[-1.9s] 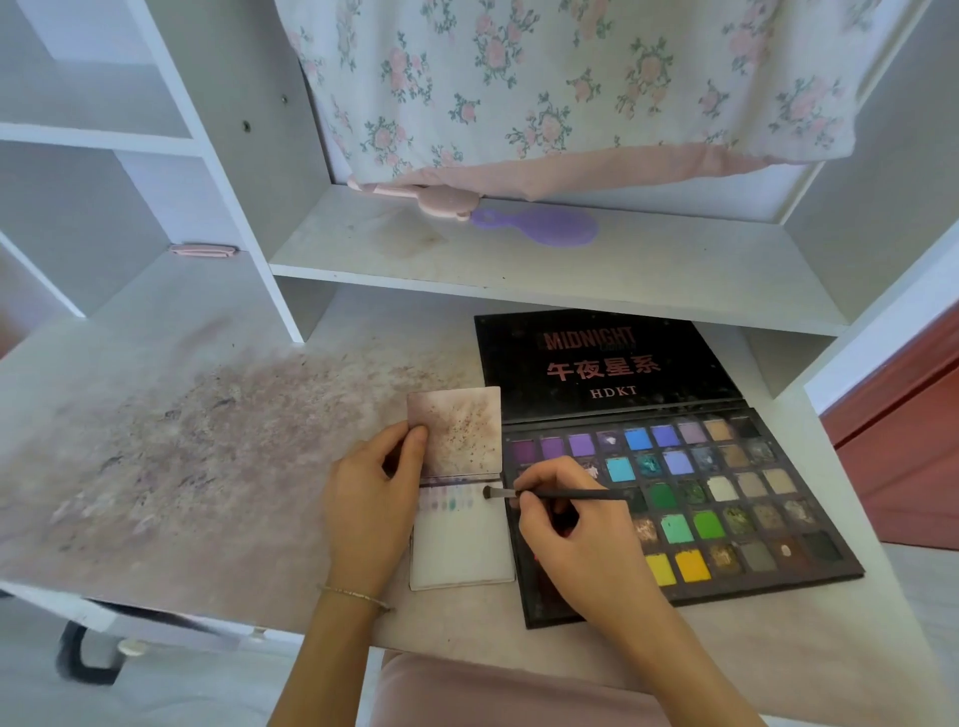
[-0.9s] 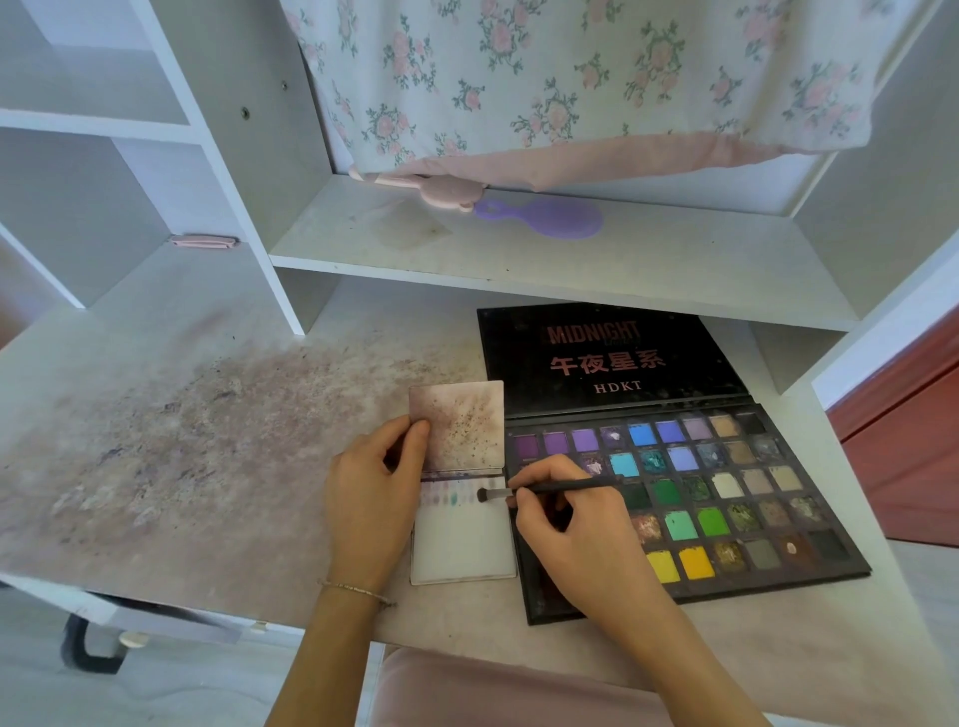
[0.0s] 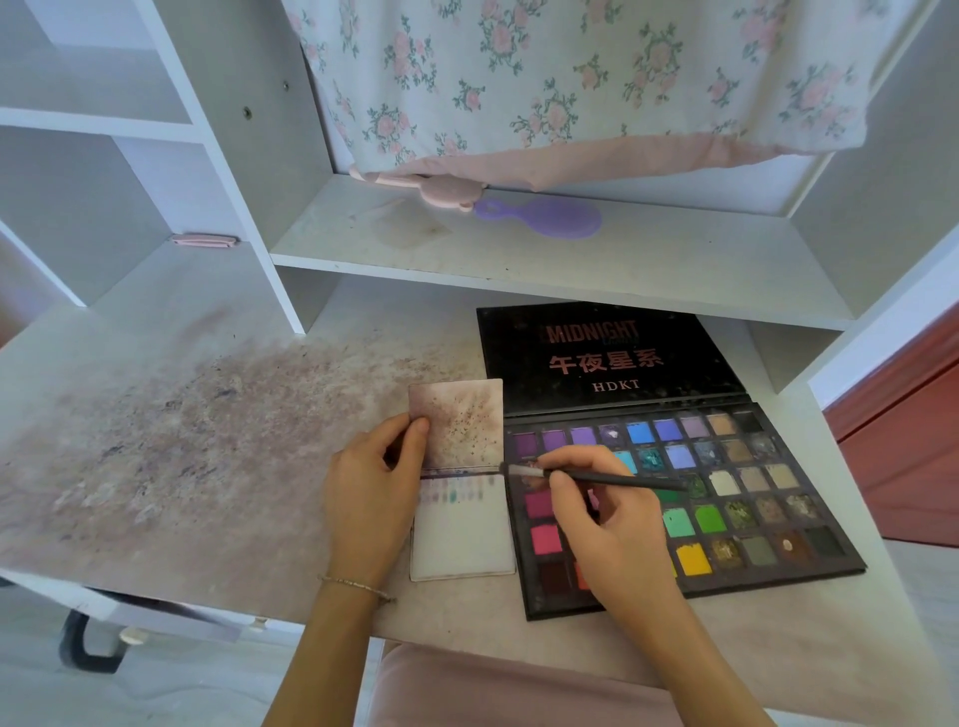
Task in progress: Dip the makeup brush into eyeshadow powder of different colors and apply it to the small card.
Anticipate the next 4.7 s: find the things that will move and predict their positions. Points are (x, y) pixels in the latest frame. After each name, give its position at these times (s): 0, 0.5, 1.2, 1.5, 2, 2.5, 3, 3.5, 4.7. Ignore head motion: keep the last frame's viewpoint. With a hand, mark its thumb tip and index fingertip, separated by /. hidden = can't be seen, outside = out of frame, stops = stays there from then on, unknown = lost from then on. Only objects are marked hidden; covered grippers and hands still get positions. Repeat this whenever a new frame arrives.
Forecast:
black makeup brush: (592, 477) (798, 479) (846, 474) (850, 475) (790, 501) (559, 485) (555, 488) (555, 489) (625, 462)
left hand: (420, 418)/(429, 416) (420, 419)/(426, 416) (421, 419)/(432, 421) (419, 418)/(429, 419) (451, 428)/(464, 436) (421, 420)/(430, 410) (419, 420)/(428, 411) (421, 418)/(429, 413) (419, 442)/(432, 418)
right hand: (546, 469)/(532, 467) (743, 460)/(733, 450) (805, 458)/(794, 450) (807, 459)/(798, 450) (718, 478)/(714, 471) (520, 484)/(517, 492) (518, 489)/(516, 498) (515, 488)/(514, 493) (575, 447)/(562, 446)

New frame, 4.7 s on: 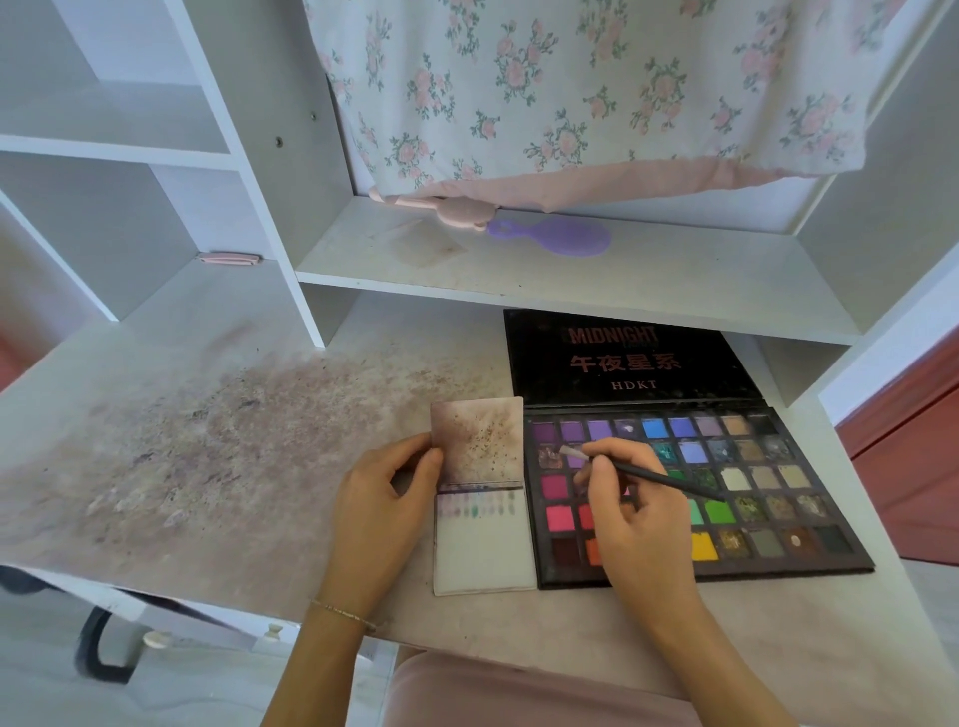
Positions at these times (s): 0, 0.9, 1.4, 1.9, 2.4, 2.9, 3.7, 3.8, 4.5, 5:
black makeup brush: (637, 471) (614, 473) (616, 481) (505, 520) (503, 524) (501, 525) (546, 510) (576, 504) (666, 479) (652, 478)
left hand: (435, 451)/(448, 428) (428, 461)/(439, 452) (431, 464)/(440, 455) (435, 465)/(442, 453) (435, 465)/(441, 452) stops
right hand: (588, 457)/(575, 455) (574, 472)/(560, 490) (571, 479)/(556, 488) (466, 524)/(459, 520) (462, 529)/(454, 528) (462, 531)/(453, 529) (509, 503)/(488, 492) (533, 492)/(513, 478) (616, 474)/(603, 483) (603, 473)/(588, 482)

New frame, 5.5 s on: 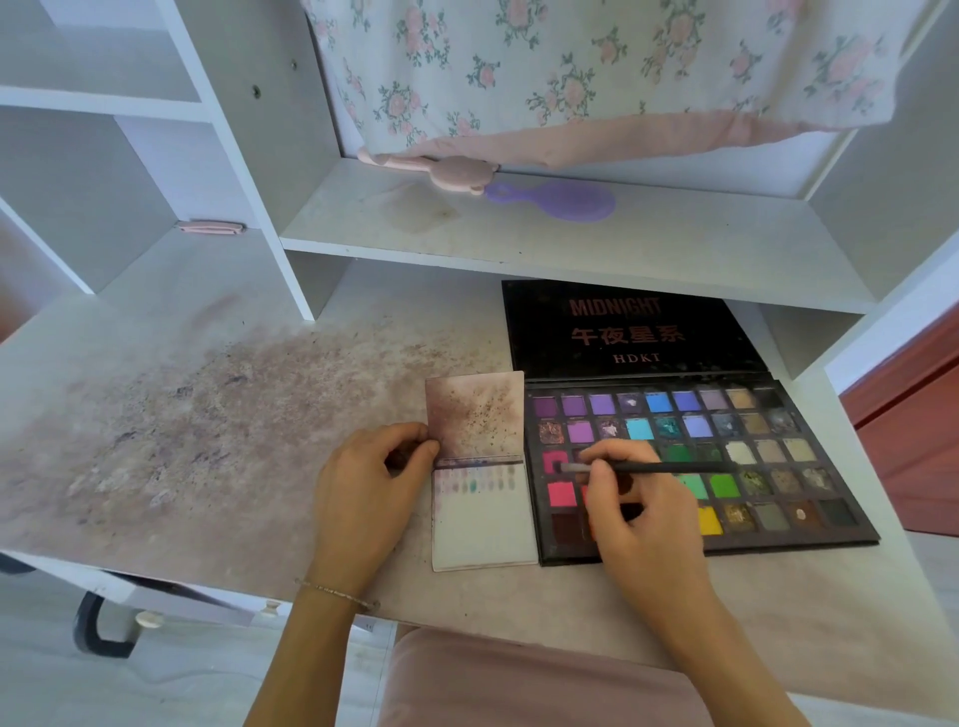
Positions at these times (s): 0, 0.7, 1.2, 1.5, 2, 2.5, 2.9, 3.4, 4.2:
black makeup brush: (640, 468) (515, 503) (512, 508) (513, 506) (513, 504) (562, 485) (681, 479) (716, 483) (698, 473)
right hand: (588, 462)/(576, 463) (472, 502)/(470, 502) (470, 507)/(468, 509) (471, 506)/(469, 511) (470, 505)/(471, 510) (510, 474)/(501, 459) (628, 459)/(612, 451) (659, 467)/(656, 463) (642, 462)/(636, 460)

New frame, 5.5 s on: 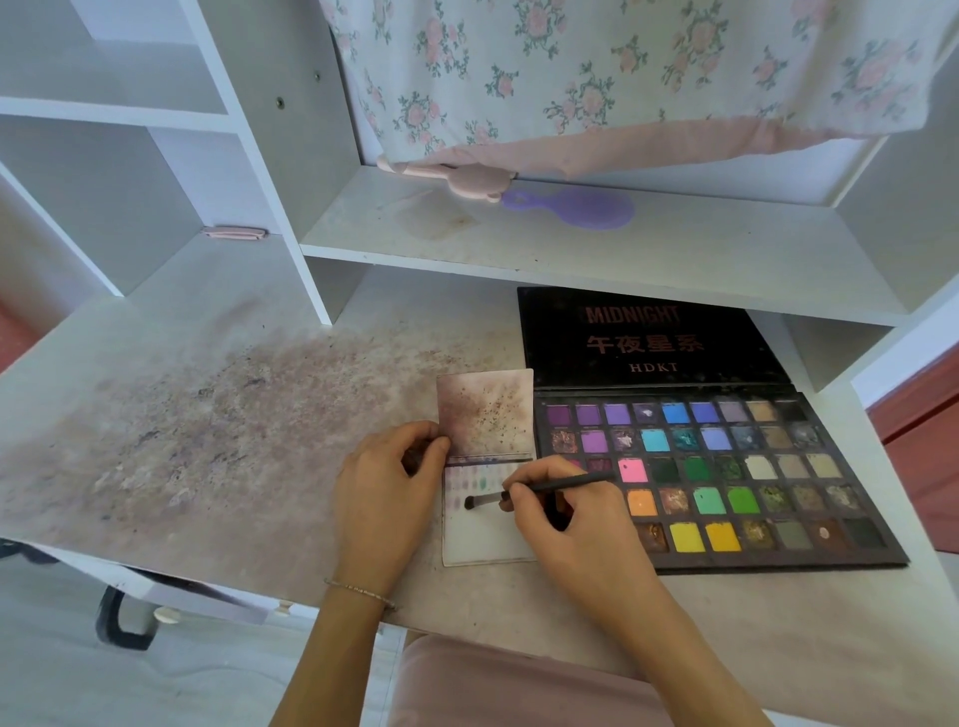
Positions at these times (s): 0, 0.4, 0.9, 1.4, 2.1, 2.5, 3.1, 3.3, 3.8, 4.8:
black makeup brush: (539, 489) (539, 484) (538, 487) (562, 483) (755, 443) (755, 446) (752, 449) (754, 448) (650, 471) (541, 477)
right hand: (504, 486)/(501, 493) (503, 483)/(498, 489) (503, 485)/(500, 490) (526, 478)/(511, 479) (699, 437)/(681, 448) (711, 449)/(692, 444) (698, 449)/(693, 461) (700, 447)/(692, 461) (596, 471)/(587, 475) (505, 487)/(495, 485)

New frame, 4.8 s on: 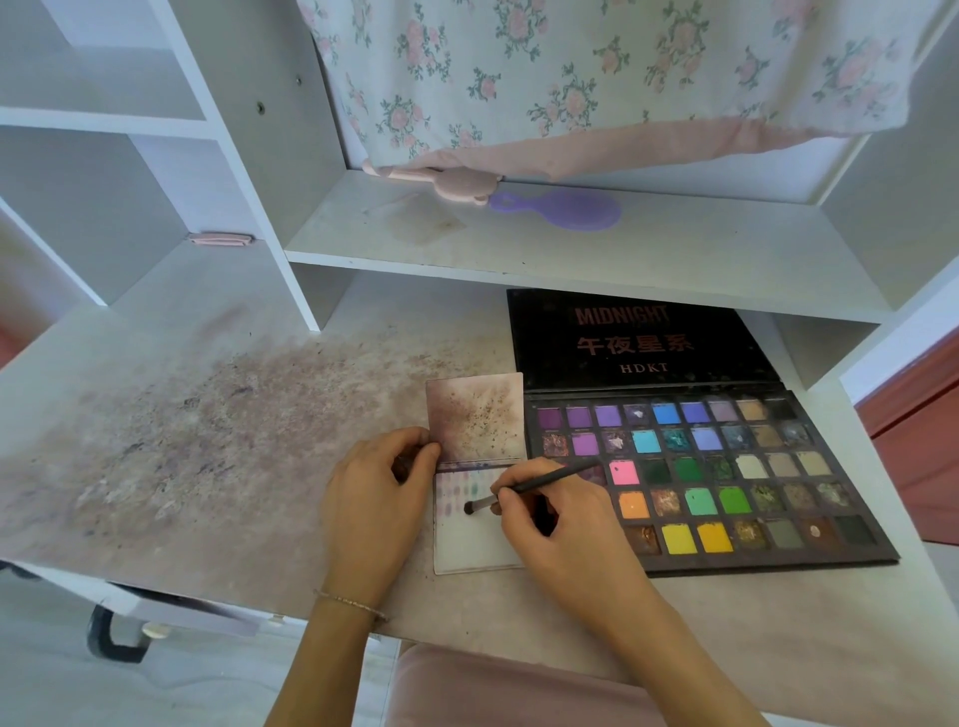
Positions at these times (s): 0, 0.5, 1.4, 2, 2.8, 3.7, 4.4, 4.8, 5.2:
black makeup brush: (532, 483) (531, 482) (531, 484) (589, 476) (742, 488) (783, 471) (780, 471) (730, 472) (549, 493)
right hand: (496, 493)/(485, 492) (494, 492)/(484, 486) (494, 492)/(483, 490) (542, 470)/(522, 455) (682, 456)/(680, 450) (713, 460)/(710, 459) (716, 461)/(711, 467) (665, 463)/(664, 465) (499, 490)/(502, 501)

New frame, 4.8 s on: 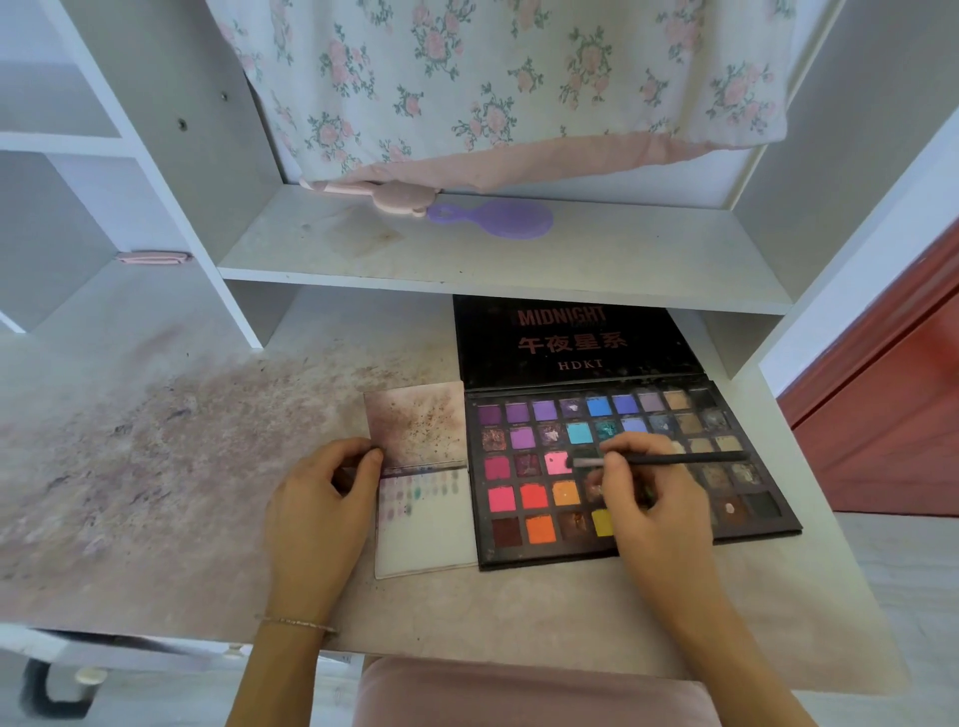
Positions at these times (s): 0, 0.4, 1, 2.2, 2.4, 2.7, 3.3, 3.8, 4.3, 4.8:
black makeup brush: (656, 459) (491, 492) (478, 503) (478, 500) (495, 491) (535, 480) (699, 464) (733, 462) (730, 464) (739, 468)
right hand: (601, 455)/(596, 457) (444, 494)/(446, 504) (436, 507)/(436, 515) (436, 504)/(440, 512) (450, 493)/(441, 495) (491, 471)/(475, 452) (640, 440)/(628, 434) (673, 453)/(665, 448) (670, 458)/(668, 457) (674, 458)/(673, 451)

